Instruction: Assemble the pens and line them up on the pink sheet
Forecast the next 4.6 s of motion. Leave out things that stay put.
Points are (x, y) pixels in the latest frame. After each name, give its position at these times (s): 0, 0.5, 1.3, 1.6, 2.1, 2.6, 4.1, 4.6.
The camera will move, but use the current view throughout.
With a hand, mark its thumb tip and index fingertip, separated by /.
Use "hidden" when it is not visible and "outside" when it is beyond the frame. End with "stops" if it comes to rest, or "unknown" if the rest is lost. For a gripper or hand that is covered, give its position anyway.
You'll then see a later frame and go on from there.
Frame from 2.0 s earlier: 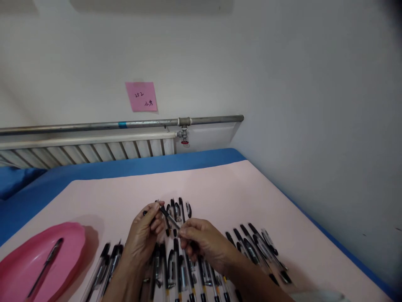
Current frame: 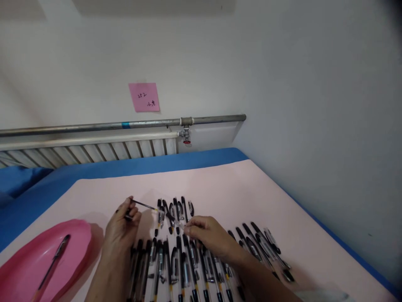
clear pen barrel with black grip: (180, 225) (196, 210) (192, 213) stops
clear pen cap with black clip: (128, 217) (144, 219) (154, 223) (156, 223) (165, 225) (167, 228) (168, 229) (176, 227)
black ink refill with yellow end: (146, 206) (162, 212) (175, 218) (177, 221) (184, 215) (197, 211) (193, 212) (193, 212)
left hand: (137, 199)/(137, 198) (149, 203)/(150, 201) (163, 204)/(163, 205) (167, 206)/(166, 207) (173, 207)/(175, 206) (173, 210)/(177, 208) (175, 209)/(180, 209) (176, 209)/(183, 206)
right hand: (188, 227)/(187, 233) (200, 207)/(200, 214) (195, 210)/(192, 210) (195, 208)/(191, 208) (193, 218)/(189, 215) (199, 207)/(195, 206) (201, 214)/(197, 217) (186, 222)/(181, 213)

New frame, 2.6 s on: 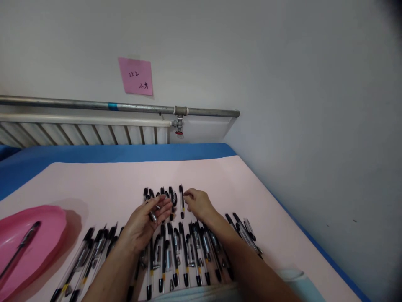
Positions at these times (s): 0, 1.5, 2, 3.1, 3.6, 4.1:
clear pen cap with black clip: (153, 216) (154, 217) (162, 215) (183, 199) (183, 196) (183, 196)
left hand: (160, 199)/(165, 196) (162, 198)/(167, 198) (164, 198)/(171, 195) (156, 194)/(160, 193) (157, 196)/(158, 194) (136, 219)/(136, 214)
right hand: (186, 197)/(182, 196) (187, 204)/(183, 206) (173, 210)/(168, 202) (190, 202)/(185, 204) (190, 203)/(184, 201) (191, 209)/(185, 204)

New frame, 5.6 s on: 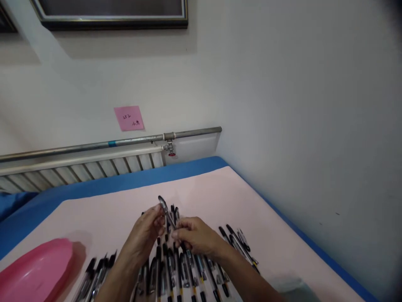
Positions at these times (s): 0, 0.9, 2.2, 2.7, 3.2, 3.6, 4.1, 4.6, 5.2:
clear pen barrel with black grip: (172, 222) (162, 235) (157, 229) (157, 227) (162, 227) (167, 212) (182, 210) (179, 217) (176, 216)
clear pen cap with black clip: (163, 205) (141, 224) (135, 221) (133, 221) (125, 228) (125, 228) (136, 230) (138, 231) (144, 227)
black ink refill with yellow end: hidden hidden hidden hidden (139, 218) (140, 222) (151, 228) (152, 230) (157, 230)
left hand: (164, 208)/(167, 208) (149, 214)/(153, 213) (142, 211)/(145, 211) (140, 211)/(143, 209) (122, 211)/(123, 208) (123, 211)/(124, 208) (139, 212)/(139, 211) (140, 213)/(142, 212) (151, 214)/(152, 213)
right hand: (173, 235)/(175, 239) (164, 245)/(165, 248) (161, 236)/(163, 242) (160, 236)/(165, 238) (168, 229)/(170, 236) (174, 219)/(174, 226) (186, 211)/(186, 211) (182, 217)/(183, 221) (162, 238)/(161, 238)

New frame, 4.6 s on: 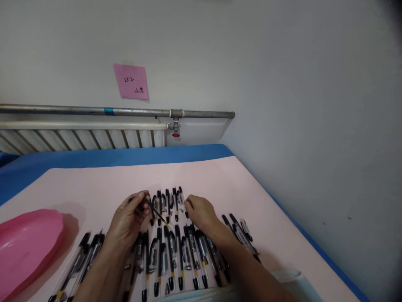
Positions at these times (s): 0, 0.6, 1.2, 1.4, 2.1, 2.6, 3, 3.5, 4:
clear pen cap with black clip: (137, 209) (145, 207) (143, 210) (146, 212) (156, 210) (158, 220) (158, 217) (176, 204) (187, 201)
black ink refill with yellow end: (157, 212) (162, 213) (187, 200) (188, 200) (186, 201) stops
left hand: (145, 193)/(146, 192) (158, 197)/(158, 195) (156, 198)/(153, 198) (158, 198)/(156, 197) (171, 208)/(168, 206) (169, 205)/(170, 204) (163, 200)/(169, 201) (169, 198)/(173, 194) (159, 196)/(166, 195)
right hand: (187, 201)/(187, 206) (169, 223)/(166, 221) (189, 200)/(187, 200) (191, 199)/(187, 201) (175, 209)/(173, 207) (193, 206)/(190, 205) (191, 206)/(188, 206) (180, 208)/(180, 205) (189, 198)/(188, 201)

